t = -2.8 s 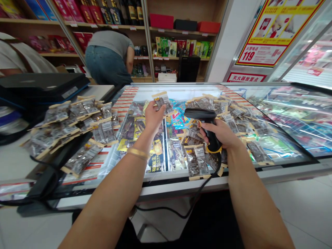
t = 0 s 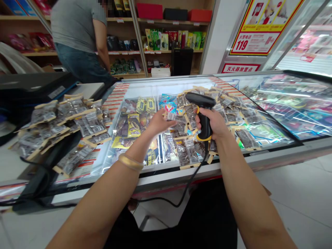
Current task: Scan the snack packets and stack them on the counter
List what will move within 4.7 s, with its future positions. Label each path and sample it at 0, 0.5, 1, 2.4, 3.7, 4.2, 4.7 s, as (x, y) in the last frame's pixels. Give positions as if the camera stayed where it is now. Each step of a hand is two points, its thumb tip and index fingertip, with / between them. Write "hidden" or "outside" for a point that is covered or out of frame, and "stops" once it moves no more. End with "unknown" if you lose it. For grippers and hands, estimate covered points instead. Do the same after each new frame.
black and yellow barcode scanner: (203, 113) (199, 119) (197, 122) (172, 113) (139, 114) (209, 110) (208, 116)
clear snack packet with tan edges: (170, 116) (152, 105) (154, 108) (117, 98) hidden hidden hidden
left hand: (179, 122)/(169, 117) (156, 103)/(147, 105) (156, 105)/(154, 104) (119, 99)/(110, 86) (97, 111)/(77, 98) (179, 129)/(171, 123) (165, 113)/(156, 111)
right hand: (196, 108)/(195, 111) (190, 117)/(191, 120) (187, 123)/(189, 124) (161, 115)/(167, 116) (125, 110)/(134, 114) (200, 105)/(199, 108) (202, 113)/(201, 116)

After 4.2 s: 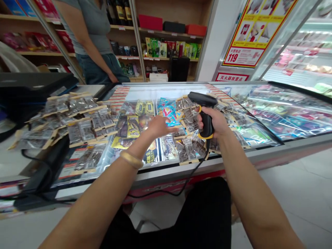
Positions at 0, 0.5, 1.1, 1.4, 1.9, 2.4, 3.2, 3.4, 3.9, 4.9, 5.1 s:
black and yellow barcode scanner: (205, 112) (204, 117) (198, 126) (198, 125) (198, 126) (190, 116) (138, 120) (138, 119) (194, 110) (195, 125) (194, 126)
clear snack packet with tan edges: hidden (164, 117) (156, 113) (156, 113) (156, 113) (144, 104) hidden hidden hidden hidden hidden
left hand: (178, 130)/(170, 124) (165, 115)/(157, 113) (155, 106)/(151, 108) (155, 106)/(152, 107) (153, 105)/(149, 108) (141, 97)/(138, 99) (96, 118)/(82, 108) (97, 116)/(83, 106) (164, 120)/(160, 114) (158, 108)/(151, 108) (158, 107)/(150, 107)
right hand: (198, 107)/(197, 111) (200, 114)/(198, 118) (192, 125)/(191, 128) (192, 125)/(191, 128) (191, 125)/(191, 128) (181, 117)/(183, 118) (127, 120)/(133, 122) (125, 118)/(132, 121) (185, 106)/(186, 109) (186, 127)/(188, 129) (185, 128)/(188, 131)

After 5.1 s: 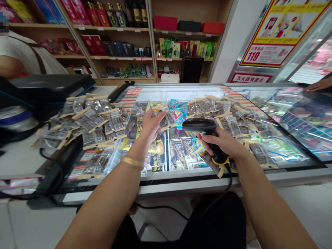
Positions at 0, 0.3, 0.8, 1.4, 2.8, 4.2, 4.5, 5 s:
black and yellow barcode scanner: (209, 136) (209, 137) (161, 117) (147, 123) (228, 128) (177, 122) (151, 124) (159, 124)
clear snack packet with tan edges: (165, 119) (166, 120) (111, 100) hidden hidden hidden hidden hidden
left hand: (169, 111)/(161, 111) (170, 112)/(161, 112) (111, 98)/(106, 97) (117, 112)/(103, 104) (187, 121)/(183, 119) unknown
right hand: (198, 138)/(201, 140) (199, 138)/(202, 140) (148, 115)/(153, 118) (137, 121)/(142, 124) (223, 123)/(217, 124) (164, 123)/(173, 126) (139, 125)/(150, 126) (151, 123)/(156, 127)

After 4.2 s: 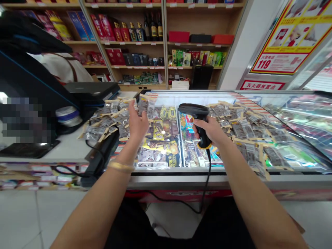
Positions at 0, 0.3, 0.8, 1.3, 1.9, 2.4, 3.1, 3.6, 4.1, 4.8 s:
black and yellow barcode scanner: (199, 122) (175, 123) (180, 124) (217, 118) (262, 128) (258, 130) (229, 138) (228, 137) (187, 117) (180, 123)
clear snack packet with tan edges: hidden hidden hidden hidden hidden (201, 129) (188, 116) (187, 117) (136, 108) hidden
right hand: (189, 122)/(194, 125) (166, 123)/(173, 125) (174, 123)/(177, 126) (210, 116)/(208, 118) (257, 124)/(252, 126) (251, 126)/(245, 127) (218, 138)/(221, 141) (217, 136)/(221, 141) (178, 116)/(180, 118) (173, 122)/(174, 124)

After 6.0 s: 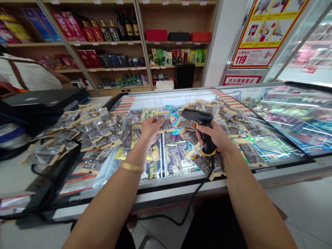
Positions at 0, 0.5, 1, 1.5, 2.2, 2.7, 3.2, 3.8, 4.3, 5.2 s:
black and yellow barcode scanner: (203, 128) (196, 133) (195, 134) (192, 127) (156, 135) (214, 119) (216, 124) (214, 130) (208, 135) (194, 130)
clear snack packet with tan edges: (164, 121) (159, 118) (159, 118) (143, 116) hidden hidden hidden hidden hidden hidden
clear snack packet with tan edges: hidden hidden hidden hidden hidden hidden (178, 123) (171, 115) (169, 115) (142, 113)
left hand: (164, 120)/(161, 118) (157, 116)/(154, 113) (156, 115)/(153, 112) (137, 115)/(133, 109) (118, 148)/(98, 131) (158, 126)/(150, 110) (182, 127)/(171, 122) (169, 109)/(162, 112) (168, 108)/(164, 110) (137, 105)/(135, 107)
right hand: (195, 128)/(196, 129) (187, 134)/(190, 136) (186, 135)/(190, 137) (183, 128)/(185, 129) (148, 135)/(152, 135) (207, 117)/(202, 117) (213, 121)/(207, 123) (210, 128)/(206, 131) (201, 134)/(200, 136) (186, 129)/(187, 131)

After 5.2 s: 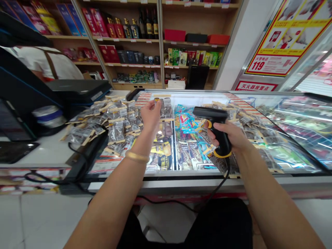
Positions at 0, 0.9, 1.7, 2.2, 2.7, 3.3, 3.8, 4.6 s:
black and yellow barcode scanner: (217, 127) (161, 128) (245, 123) (245, 127) (236, 128) (182, 132) (183, 134) (184, 134)
clear snack packet with tan edges: hidden hidden hidden (207, 119) (182, 117) (150, 114) (152, 116) (153, 116)
left hand: (161, 100)/(159, 101) (110, 120)/(102, 112) (202, 120)/(196, 114) (207, 124)/(201, 110) unknown
right hand: (211, 126)/(208, 127) (153, 127)/(156, 130) (240, 120)/(233, 121) (242, 123)/(233, 125) (230, 126)/(226, 128) (173, 133)/(180, 137) (174, 136)/(179, 139) (175, 136)/(179, 139)

